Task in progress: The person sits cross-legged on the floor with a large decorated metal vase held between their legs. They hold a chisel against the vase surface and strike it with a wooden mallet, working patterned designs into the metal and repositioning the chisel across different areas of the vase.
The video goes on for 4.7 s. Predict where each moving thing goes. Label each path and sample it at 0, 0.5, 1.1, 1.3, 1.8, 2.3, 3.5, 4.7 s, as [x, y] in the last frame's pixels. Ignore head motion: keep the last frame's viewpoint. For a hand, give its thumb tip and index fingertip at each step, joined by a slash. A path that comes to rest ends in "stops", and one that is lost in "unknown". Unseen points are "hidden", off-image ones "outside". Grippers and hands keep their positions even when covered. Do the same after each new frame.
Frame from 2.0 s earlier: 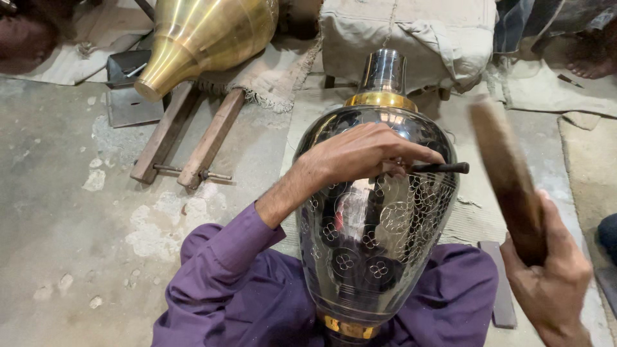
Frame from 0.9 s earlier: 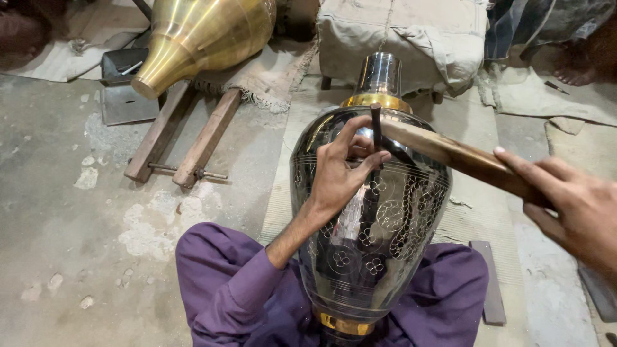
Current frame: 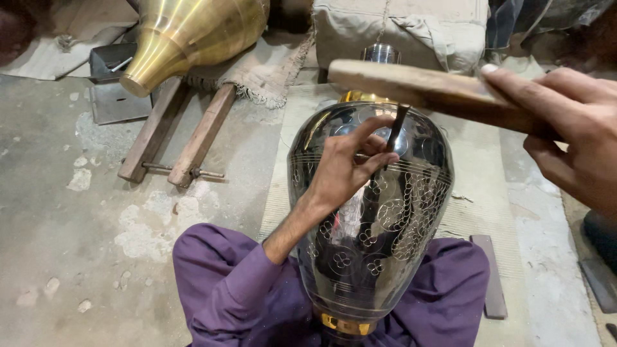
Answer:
dark metal chisel: [396, 130] [430, 144] [441, 178] [438, 186] [421, 134] [415, 133] [425, 136] [423, 131]
flat wooden mallet: [443, 96] [526, 127] [513, 200] [543, 230] [490, 175] [498, 120] [494, 115] [494, 172]
left hand: [393, 155]/[395, 122] [405, 167]/[431, 131] [404, 177]/[440, 166] [403, 178]/[442, 170] [400, 163]/[423, 121] [398, 159]/[415, 123] [403, 163]/[424, 125] [401, 159]/[422, 118]
right hand: [527, 130]/[490, 65] [545, 198]/[563, 153] [508, 239]/[545, 226] [498, 238]/[548, 219] [525, 228]/[527, 174] [553, 161]/[552, 131] [539, 175]/[544, 127] [511, 224]/[526, 176]

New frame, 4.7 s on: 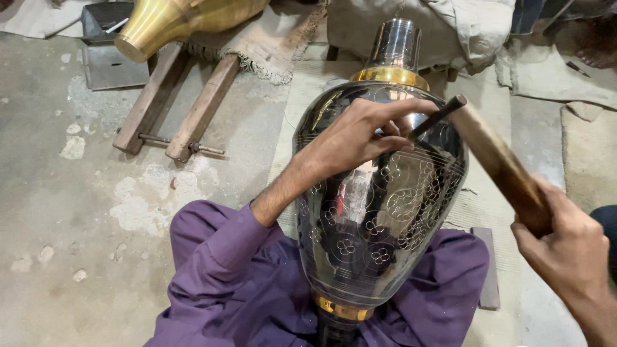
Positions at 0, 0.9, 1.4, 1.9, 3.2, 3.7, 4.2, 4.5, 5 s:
dark metal chisel: [435, 119] [413, 113] [384, 116] [383, 118] [442, 170] [420, 116] [440, 135] stops
flat wooden mallet: [501, 166] [519, 65] [433, 48] [423, 52] [504, 192] [483, 172] [553, 126] [574, 121] [582, 144]
left hand: [409, 146]/[436, 105] [402, 141]/[413, 104] [395, 140]/[385, 107] [395, 143]/[385, 108] [405, 170]/[445, 153] [401, 144]/[426, 101] [408, 154]/[445, 120] stops
right hand: [512, 218]/[534, 172] [563, 139]/[558, 71] [536, 83]/[491, 20] [525, 81]/[480, 21] [505, 219]/[530, 194] [494, 232]/[512, 182] [526, 205]/[567, 160] [535, 202]/[580, 155] [531, 186]/[574, 144]

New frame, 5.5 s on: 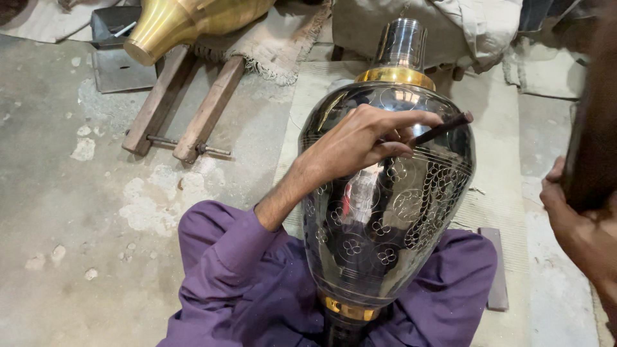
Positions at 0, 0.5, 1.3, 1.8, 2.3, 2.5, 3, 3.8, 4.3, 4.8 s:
dark metal chisel: [439, 131] [423, 120] [372, 125] [370, 125] [407, 128] [410, 127] [438, 144] [417, 119] [438, 131] [436, 133]
flat wooden mallet: [594, 111] [528, 56] [405, 69] [397, 74] [464, 96] [582, 66] [586, 111] [487, 172] [501, 156] [507, 126]
left hand: [410, 155]/[442, 115] [407, 147]/[424, 111] [388, 144]/[372, 113] [387, 149]/[370, 117] [401, 154]/[408, 114] [403, 158]/[408, 115] [407, 164]/[438, 133] [400, 144]/[423, 103] [411, 155]/[444, 114] [410, 157]/[443, 118]
right hand: [550, 181]/[578, 144] [559, 144]/[564, 73] [506, 78]/[451, 31] [498, 84]/[452, 36] [547, 135]/[523, 74] [555, 137]/[549, 88] [539, 190]/[552, 170] [520, 228]/[532, 187] [547, 214]/[553, 157] [556, 189]/[577, 153]

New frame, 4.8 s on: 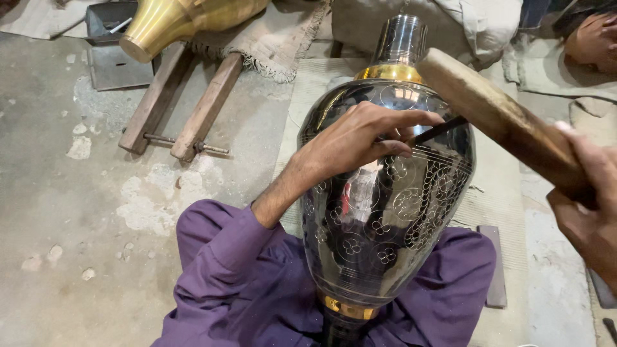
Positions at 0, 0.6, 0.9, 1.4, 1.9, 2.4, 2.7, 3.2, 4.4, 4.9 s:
dark metal chisel: [436, 131] [430, 129] [427, 126] [409, 121] [384, 119] [359, 139] [354, 149] [373, 138] [436, 177] [416, 139]
flat wooden mallet: [506, 123] [537, 83] [586, 83] [528, 54] [438, 48] [357, 104] [334, 117] [369, 97] [500, 185] [493, 168]
left hand: [409, 154]/[443, 116] [406, 156]/[434, 115] [404, 152]/[428, 109] [401, 148]/[410, 107] [389, 146]/[383, 113] [379, 152]/[355, 127] [378, 157]/[357, 141] [386, 154]/[371, 128] [403, 183]/[441, 167] [395, 156]/[423, 130]
right hand: [555, 187]/[576, 150] [554, 163]/[565, 126] [548, 154]/[572, 96] [550, 124]/[548, 56] [557, 92]/[497, 37] [450, 82]/[397, 57] [433, 90]/[385, 65] [474, 84]/[420, 50] [521, 219]/[539, 205] [519, 222]/[532, 185]

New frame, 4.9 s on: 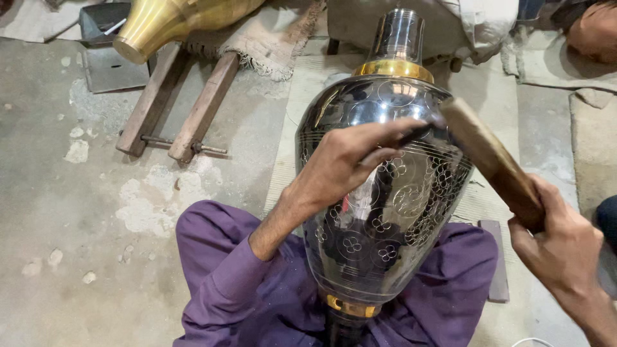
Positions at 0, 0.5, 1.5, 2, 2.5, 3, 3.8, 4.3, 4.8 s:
dark metal chisel: [415, 135] [406, 119] [392, 120] [381, 127] [397, 127] [444, 175] [427, 149] [373, 135] [387, 134]
flat wooden mallet: [494, 162] [485, 136] [449, 40] [415, 50] [461, 91] [486, 170] [523, 162] [466, 106] [428, 97]
left hand: [395, 153]/[422, 125] [392, 150]/[403, 107] [391, 152]/[389, 110] [387, 153]/[380, 117] [394, 156]/[398, 117] [410, 180]/[455, 164] [398, 169]/[428, 140] [386, 158]/[371, 120] [391, 159]/[386, 123]
right hand: [521, 217]/[534, 179] [545, 184]/[529, 127] [543, 104]/[512, 36] [515, 95]/[480, 28] [563, 143]/[530, 75] [531, 215]/[541, 179] [521, 212]/[550, 183] [556, 137]/[520, 76] [536, 109]/[473, 57]

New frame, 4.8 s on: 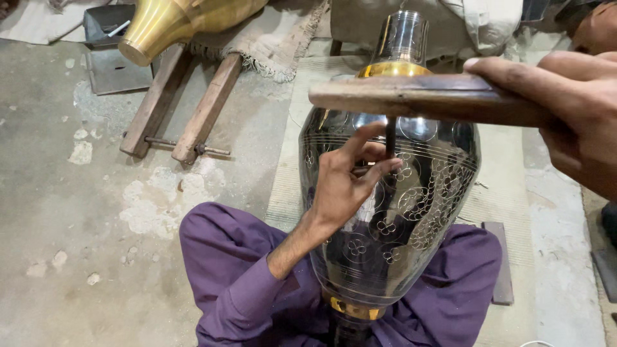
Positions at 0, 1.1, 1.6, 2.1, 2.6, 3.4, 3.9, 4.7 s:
dark metal chisel: [390, 137] [448, 190] [379, 133] [378, 133] [370, 137] [394, 140] [449, 188] [438, 163]
flat wooden mallet: [432, 100] [550, 212] [482, 145] [424, 83] [384, 88] [444, 95] [519, 170] [582, 204]
left hand: [394, 161]/[389, 125] [411, 190]/[449, 174] [386, 161]/[379, 118] [388, 162]/[379, 126] [384, 162]/[372, 129] [395, 164]/[394, 128] [414, 189]/[458, 177] [406, 184]/[437, 151]
right hand: [540, 113]/[477, 61] [512, 217]/[545, 199] [534, 185]/[526, 132] [550, 90]/[489, 43] [479, 86]/[434, 46] [553, 134]/[517, 73] [529, 221]/[544, 201] [517, 210]/[540, 203]

